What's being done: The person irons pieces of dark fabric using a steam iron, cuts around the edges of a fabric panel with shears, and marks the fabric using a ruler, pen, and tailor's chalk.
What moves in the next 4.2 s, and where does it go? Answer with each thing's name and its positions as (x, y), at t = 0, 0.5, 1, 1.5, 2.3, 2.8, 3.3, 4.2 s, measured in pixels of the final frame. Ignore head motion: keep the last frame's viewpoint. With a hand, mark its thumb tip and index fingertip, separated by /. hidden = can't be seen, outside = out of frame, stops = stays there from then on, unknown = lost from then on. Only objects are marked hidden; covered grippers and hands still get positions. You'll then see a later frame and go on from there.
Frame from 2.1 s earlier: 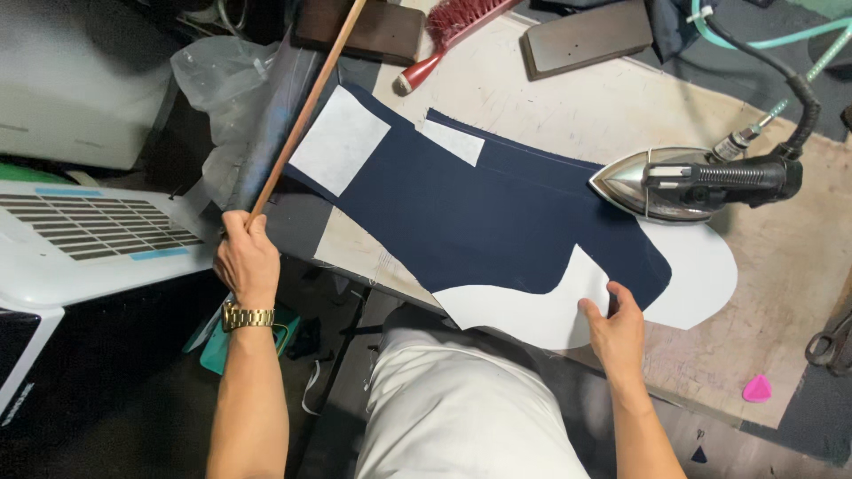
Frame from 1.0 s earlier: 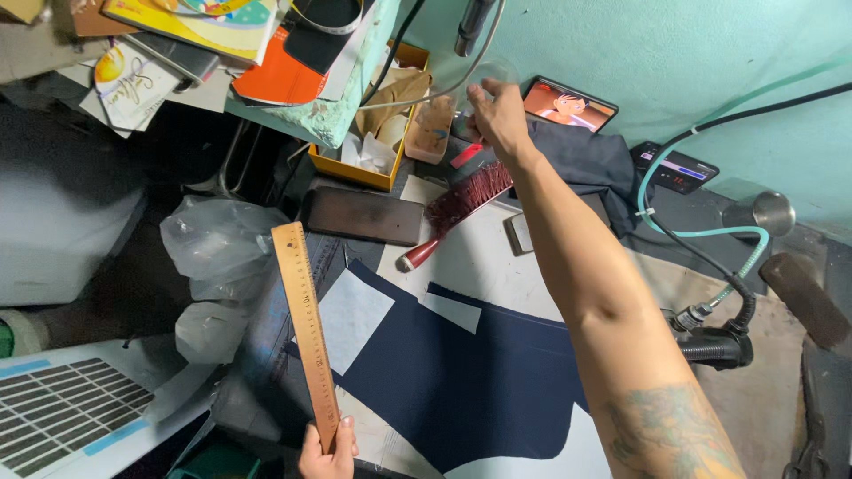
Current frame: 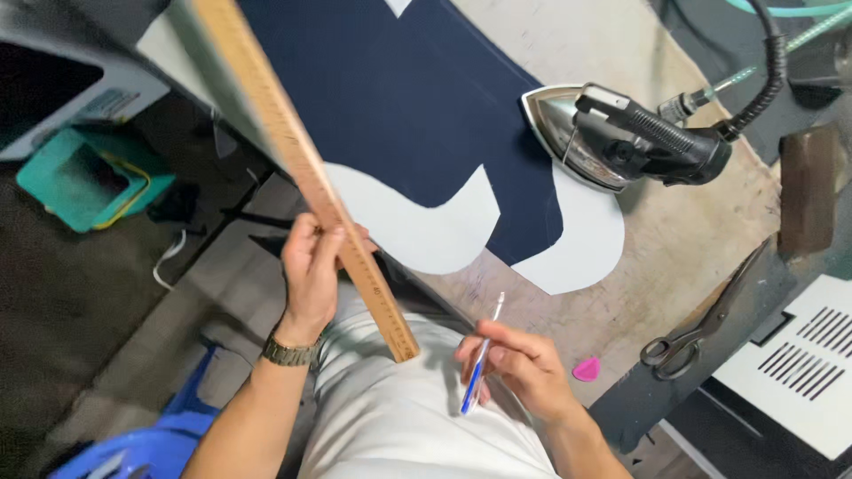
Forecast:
wooden ruler: (306, 170) (375, 210) (401, 211) (398, 219) (495, 202) (487, 207) (329, 254) (409, 221)
blue and clear pen: (482, 355) (489, 292) (504, 299) (503, 279) (552, 294) (564, 303) (504, 300) (483, 273)
left hand: (332, 223)/(330, 229) (398, 256)/(388, 244) (417, 256)/(409, 241) (415, 261)/(405, 248) (486, 286)/(490, 271) (422, 271)/(427, 265) (361, 280)/(369, 273) (424, 256)/(414, 244)
right hand: (490, 351)/(478, 321) (479, 284)/(469, 281) (478, 291)/(477, 287) (487, 278)/(486, 267) (528, 283)/(540, 272) (538, 291)/(545, 283) (486, 292)/(485, 281) (464, 262)/(462, 260)

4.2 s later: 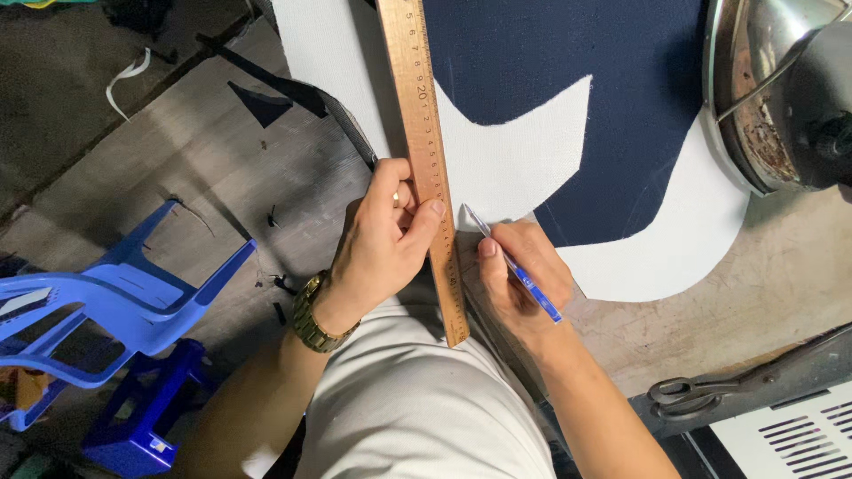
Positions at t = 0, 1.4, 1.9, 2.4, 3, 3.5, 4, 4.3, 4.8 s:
wooden ruler: (425, 140) (435, 128) (434, 131) (420, 134) (433, 131) (436, 129) (435, 131) (437, 130) (433, 124)
blue and clear pen: (513, 263) (506, 259) (573, 251) (581, 266) (548, 268) (542, 238) (500, 288) (517, 172) (509, 179)
left hand: (430, 201)/(422, 178) (441, 191)/(429, 162) (438, 191)/(427, 160) (424, 199)/(412, 168) (439, 194)/(429, 164) stops
right hand: (489, 236)/(486, 231) (478, 236)/(478, 221) (541, 233)/(534, 224) (550, 249)/(545, 246) (521, 248)/(520, 251) (508, 222)/(510, 222) (470, 280)/(474, 272) (478, 194)/(467, 180) (474, 190)/(466, 174)

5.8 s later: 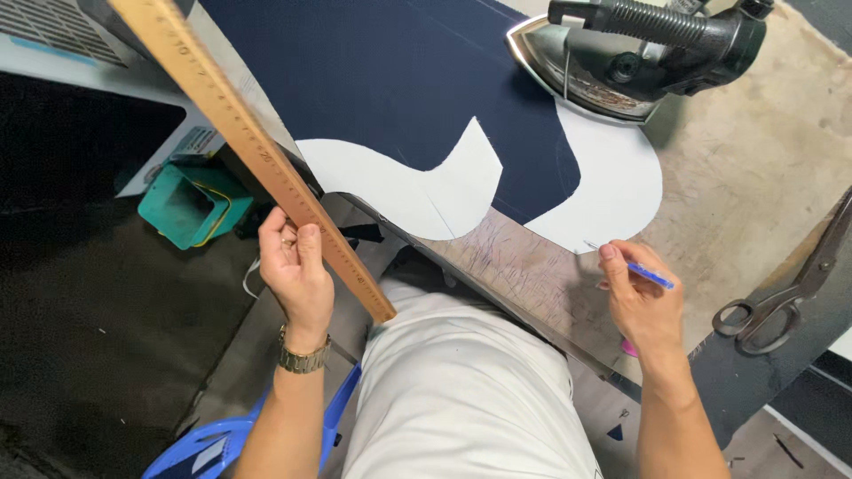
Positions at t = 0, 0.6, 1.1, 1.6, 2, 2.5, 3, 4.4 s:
wooden ruler: (258, 152) outside outside outside outside (386, 159) (416, 168) (422, 175)
blue and clear pen: (630, 265) (517, 187) (478, 196) (439, 224) (570, 257) (638, 215) stops
pink tailor's chalk: (628, 347) (628, 347) (628, 347) (628, 347) (628, 347) (638, 338) (601, 301) (484, 190)
navy fabric panel with white interfacing: (359, 87) (359, 87) (319, 52) outside (355, 74) (343, 108) stops
left hand: (304, 227)/(288, 208) (355, 91)/(349, 81) outside outside (268, 64)/(259, 43) (417, 196)/(407, 194) (442, 204)/(432, 200) (444, 202)/(435, 194)
right hand: (603, 245)/(604, 245) (490, 181)/(509, 169) (465, 181)/(467, 183) (429, 200)/(415, 210) (563, 248)/(563, 237) (612, 333)/(646, 327) (574, 299)/(575, 300) (477, 194)/(476, 181)

